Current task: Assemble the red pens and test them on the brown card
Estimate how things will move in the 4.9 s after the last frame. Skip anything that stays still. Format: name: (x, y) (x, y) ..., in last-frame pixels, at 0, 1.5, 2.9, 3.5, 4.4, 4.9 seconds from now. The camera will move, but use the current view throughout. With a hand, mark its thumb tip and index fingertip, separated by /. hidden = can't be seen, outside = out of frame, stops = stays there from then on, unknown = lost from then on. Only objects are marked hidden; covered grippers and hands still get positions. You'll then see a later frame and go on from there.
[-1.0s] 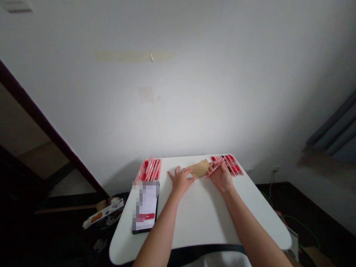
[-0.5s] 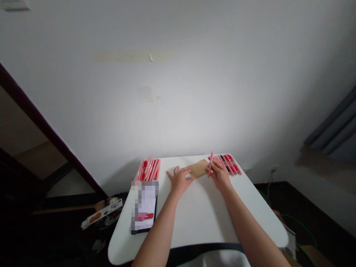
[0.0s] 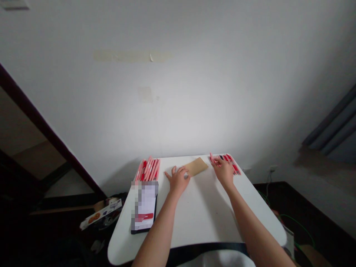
brown card: (195, 167) (188, 165) (184, 161) stops
left hand: (188, 176)/(189, 171) (181, 174)/(182, 169) (183, 171)/(182, 167) (181, 172)/(181, 166) (187, 175)/(188, 171) (185, 173)/(186, 169)
right hand: (213, 162)/(214, 160) (213, 164)/(212, 164) (195, 170)/(192, 167) (198, 171)/(196, 164) (199, 175)/(196, 170) (198, 175)/(196, 171)

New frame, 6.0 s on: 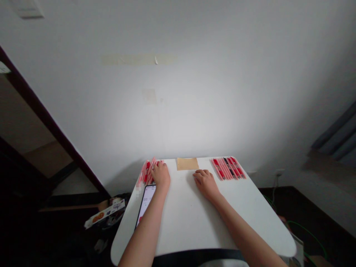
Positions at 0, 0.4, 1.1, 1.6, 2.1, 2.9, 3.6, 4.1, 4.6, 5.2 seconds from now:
red pen barrel: hidden (160, 163) (192, 170) (199, 174) stops
left hand: (163, 166)/(165, 165) (164, 166)/(165, 163) (188, 173)/(193, 167) (195, 178)/(197, 171) (191, 178)/(192, 172) (186, 175)/(188, 175) (186, 175)/(189, 175) (188, 175)/(188, 175) (189, 175)/(188, 172) (189, 176)/(188, 172)
right hand: (196, 179)/(193, 176) (196, 179)/(193, 176) (203, 173)/(199, 168) (203, 176)/(199, 173) (207, 172)/(203, 171) stops

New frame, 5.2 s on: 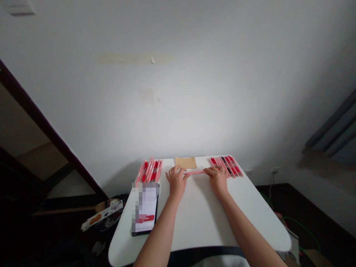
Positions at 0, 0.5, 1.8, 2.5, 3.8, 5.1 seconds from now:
red pen barrel: (199, 173) (199, 172) (199, 172) (199, 172) (205, 169) (202, 170)
pink pen grip section: (187, 174) (187, 174) (187, 173) (186, 172) (180, 170) (182, 170)
left hand: (188, 175)/(186, 172) (186, 174)/(186, 175) (185, 174)/(186, 174) (184, 173)/(184, 176) (178, 173)/(176, 173) (186, 176)/(185, 173)

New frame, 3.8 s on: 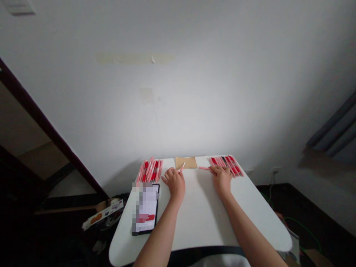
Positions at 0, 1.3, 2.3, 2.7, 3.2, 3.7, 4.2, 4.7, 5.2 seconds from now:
red pen barrel: (205, 168) (203, 170) (196, 175) (196, 175) (198, 172) (201, 171) (201, 171) (201, 171) (198, 174)
left hand: (179, 173)/(177, 172) (186, 176)/(186, 173) (190, 178)/(190, 177) (190, 179)/(190, 176) (188, 177)/(188, 177) (188, 176)/(188, 178) (188, 175)/(187, 178) (188, 175)/(187, 176) (191, 178)/(192, 176)
right hand: (212, 169)/(209, 168) (209, 170)/(206, 168) (203, 173)/(198, 171) (202, 173)/(198, 171) (206, 171)/(202, 170) stops

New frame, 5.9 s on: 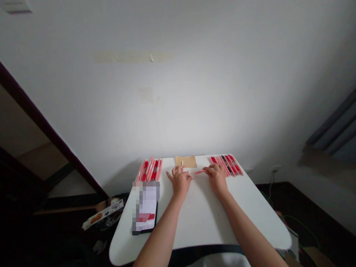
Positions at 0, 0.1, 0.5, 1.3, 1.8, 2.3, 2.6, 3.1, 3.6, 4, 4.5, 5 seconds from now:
pink pen grip section: (182, 168) (182, 167) (182, 166) (182, 167) (183, 170) (182, 170) (182, 170) (182, 170) (182, 170) (186, 169) (190, 172) (190, 172)
white pen refill: (182, 163) (182, 162) (182, 162) (182, 162) (182, 164) (182, 163) (182, 163) (182, 164) (182, 164) (189, 163) (196, 172) (198, 172)
left hand: (192, 179)/(191, 178) (192, 178)/(191, 177) (192, 177)/(191, 176) (193, 175)/(190, 175) (185, 174)/(184, 171) (182, 172)/(181, 172) (182, 172)/(181, 173) (182, 171)/(181, 173) (182, 172)/(182, 174) (183, 172)/(183, 172) (188, 173)/(189, 172) (187, 173)/(188, 172)
right hand: (206, 170)/(203, 169) (207, 170)/(204, 169) (207, 172)/(204, 170) (206, 173)/(204, 171) (207, 173)/(202, 170) (201, 174)/(198, 172) (198, 174)/(194, 171) (197, 174)/(194, 171) (203, 177)/(196, 169) (203, 175)/(197, 168) (202, 172)/(199, 167) (202, 173)/(200, 173)

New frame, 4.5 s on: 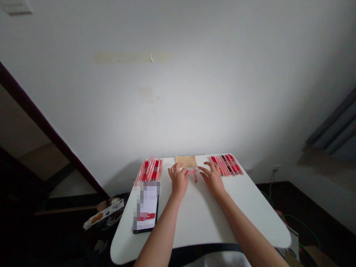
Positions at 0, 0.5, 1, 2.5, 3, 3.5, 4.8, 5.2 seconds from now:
pink pen grip section: (190, 172) (190, 172) (186, 170) (179, 170) (179, 170) (185, 169) (181, 169) (181, 170)
left hand: (188, 172)/(189, 172) (187, 172)/(188, 172) (184, 171)/(185, 170) (178, 171)/(177, 173) (178, 171)/(177, 172) (186, 173)/(187, 170) (181, 173)/(182, 174) (181, 173)/(182, 173)

